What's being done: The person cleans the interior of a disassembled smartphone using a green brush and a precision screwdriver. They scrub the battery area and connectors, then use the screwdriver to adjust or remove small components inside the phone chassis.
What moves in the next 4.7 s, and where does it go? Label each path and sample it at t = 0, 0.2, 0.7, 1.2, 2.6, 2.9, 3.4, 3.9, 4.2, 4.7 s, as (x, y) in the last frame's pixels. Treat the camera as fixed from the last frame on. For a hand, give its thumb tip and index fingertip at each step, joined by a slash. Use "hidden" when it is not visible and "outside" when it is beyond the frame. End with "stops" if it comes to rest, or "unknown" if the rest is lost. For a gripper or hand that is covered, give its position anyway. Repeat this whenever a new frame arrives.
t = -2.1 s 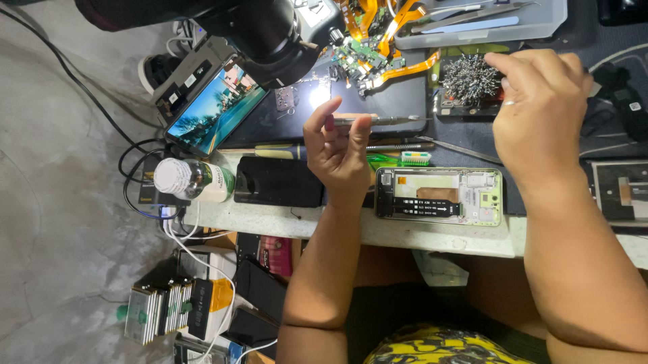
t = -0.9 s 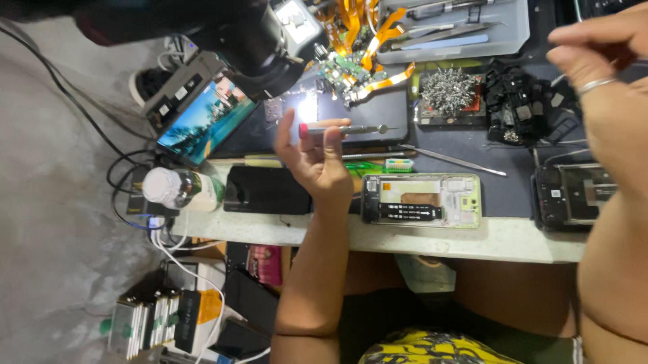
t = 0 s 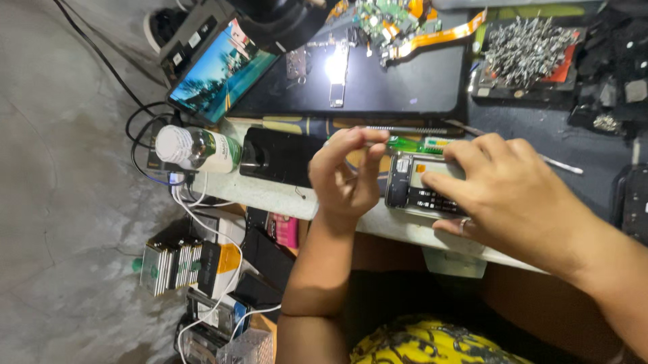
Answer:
precision screwdriver with red cap: (373, 143) (376, 143) (380, 139) (379, 136) (402, 141) (402, 140) (410, 140) (414, 138) (409, 133) (397, 148)
opened light-green smartphone chassis: (451, 189) (451, 190) (452, 190) (457, 192) (484, 194) (484, 194) (483, 194) (481, 192) (481, 191) (487, 195)
left hand: (379, 144)/(357, 131) (384, 143)/(363, 134) (387, 144)/(374, 130) (387, 139)/(369, 122) (416, 146)/(392, 131) (418, 145)/(395, 130) (414, 148)/(404, 127) (419, 145)/(410, 125) (420, 141)/(399, 122) (422, 147)/(383, 127)
right hand: (445, 229)/(431, 176) (447, 231)/(434, 178) (451, 231)/(445, 174) (460, 212)/(457, 162) (524, 176)/(492, 153) (523, 177)/(492, 154) (516, 180)/(493, 157) (518, 178)/(491, 155) (514, 179)/(491, 155) (561, 131)/(534, 114)

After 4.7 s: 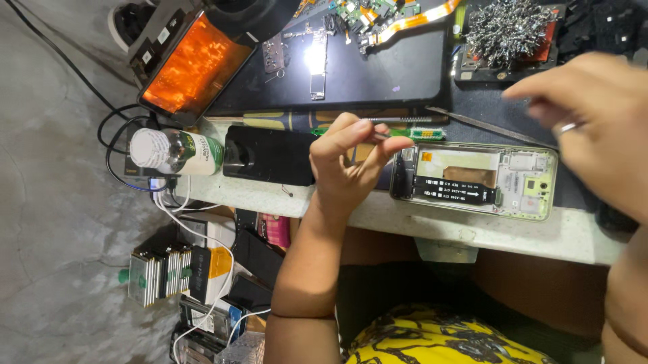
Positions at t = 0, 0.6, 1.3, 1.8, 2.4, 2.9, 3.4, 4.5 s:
precision screwdriver with red cap: (380, 136) (402, 129) (389, 131) (388, 131) (389, 131) (385, 128) (386, 129) (366, 124)
left hand: (406, 134)/(364, 115) (411, 132)/(390, 114) (400, 131)/(376, 111) (400, 132)/(376, 113) (402, 129)/(378, 114) (394, 132)/(370, 115) (392, 134)/(372, 116) (383, 130)/(340, 106)
right hand: (546, 110)/(517, 93) (530, 106)/(543, 84) (490, 139)/(501, 110) (468, 174)/(460, 150) (465, 177)/(460, 151) (473, 172)/(462, 149) (471, 172)/(462, 148) (452, 175)/(459, 151)

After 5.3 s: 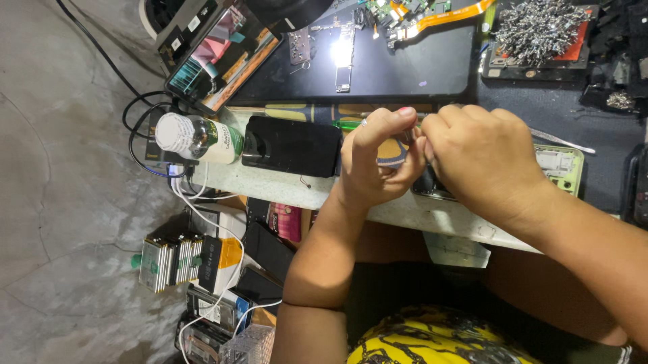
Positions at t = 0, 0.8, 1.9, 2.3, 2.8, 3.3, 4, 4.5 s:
precision screwdriver with red cap: (415, 129) (387, 119) (413, 126) (419, 126) (431, 127) (451, 121) (438, 120) (454, 119)
left hand: (424, 132)/(405, 107) (399, 129)/(357, 94) (420, 134)/(397, 109) (425, 135)/(402, 108) (428, 135)/(418, 110) (436, 132)/(440, 108) (446, 125)/(429, 103) (451, 123)/(450, 97)
right hand: (433, 144)/(439, 140) (442, 132)/(444, 132) (474, 155)/(465, 141) (462, 160)/(456, 134) (472, 158)/(457, 138) (486, 150)/(459, 130) (475, 152)/(457, 136) (478, 160)/(470, 133)

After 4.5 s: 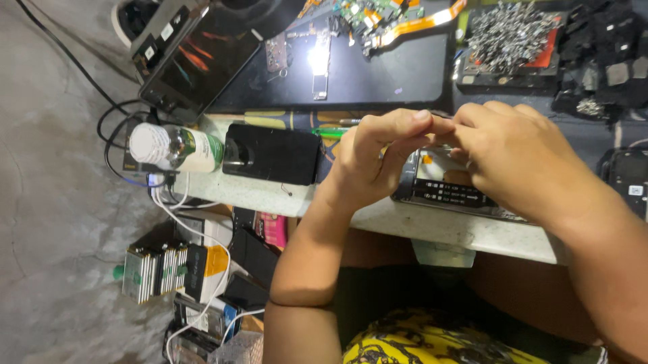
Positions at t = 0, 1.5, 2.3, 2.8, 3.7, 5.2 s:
precision screwdriver with red cap: (430, 131) (407, 134) (419, 129) (415, 129) (429, 137) (406, 134)
opened light-green smartphone chassis: (470, 182) (467, 186) (474, 185) (476, 188) (479, 187) (483, 189)
left hand: (429, 134)/(424, 111) (413, 136)/(390, 115) (410, 140)/(399, 122) (422, 130)/(398, 106) (438, 140)/(416, 118) (421, 143)/(377, 116)
right hand: (461, 168)/(452, 141) (453, 172)/(438, 146) (457, 171)/(445, 144) (456, 176)/(444, 147) (460, 176)/(449, 146) (452, 165)/(455, 148)

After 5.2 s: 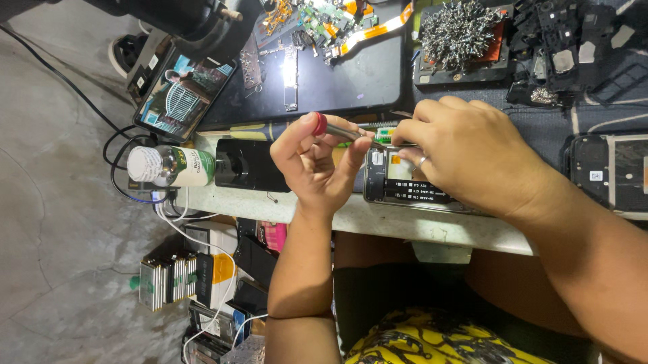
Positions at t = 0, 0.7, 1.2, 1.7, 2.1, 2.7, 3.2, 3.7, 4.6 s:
precision screwdriver with red cap: (347, 134) (342, 134) (333, 131) (352, 141) (371, 148) (367, 140) (371, 140) (370, 135) (372, 131)
opened light-green smartphone chassis: (432, 181) (447, 176) (445, 176) (437, 175) (435, 175) stops
left hand: (367, 141)/(313, 120) (352, 143)/(307, 117) (341, 142)/(298, 114) (365, 151)/(324, 121) (380, 154)/(358, 137) (376, 144)/(348, 129) (374, 144)/(349, 127) (371, 140)/(346, 122) (377, 139)/(352, 116)
right hand: (402, 159)/(404, 144) (401, 143)/(401, 145) (389, 138)/(388, 134) (406, 149)/(396, 141) (407, 147)/(403, 139) (411, 144)/(403, 129) stops

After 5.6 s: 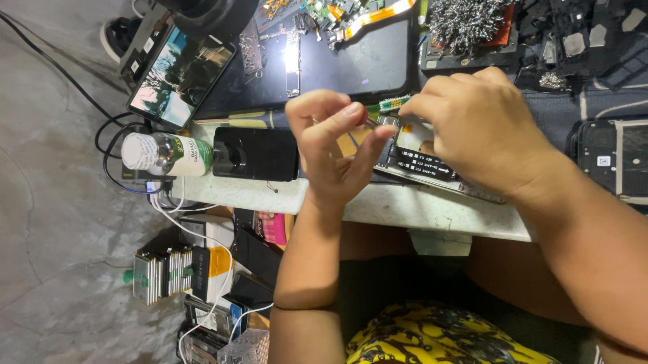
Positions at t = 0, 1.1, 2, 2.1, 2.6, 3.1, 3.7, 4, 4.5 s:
precision screwdriver with red cap: (372, 122) (370, 117) (371, 122) (373, 118) (355, 111) (357, 114) (345, 112) (350, 112) (350, 118)
left hand: (389, 125)/(355, 106) (368, 121)/(348, 104) (385, 126)/(349, 104) (375, 123)/(351, 99) (365, 116)/(315, 94) (363, 115)/(313, 94) (357, 110)/(320, 100) (364, 107)/(326, 93) (360, 110)/(326, 99)
right hand: (421, 139)/(406, 116) (417, 140)/(408, 118) (410, 133)/(403, 124) (410, 133)/(403, 123) (402, 143)/(403, 128) (401, 142)/(413, 131) (405, 139)/(403, 125) stops

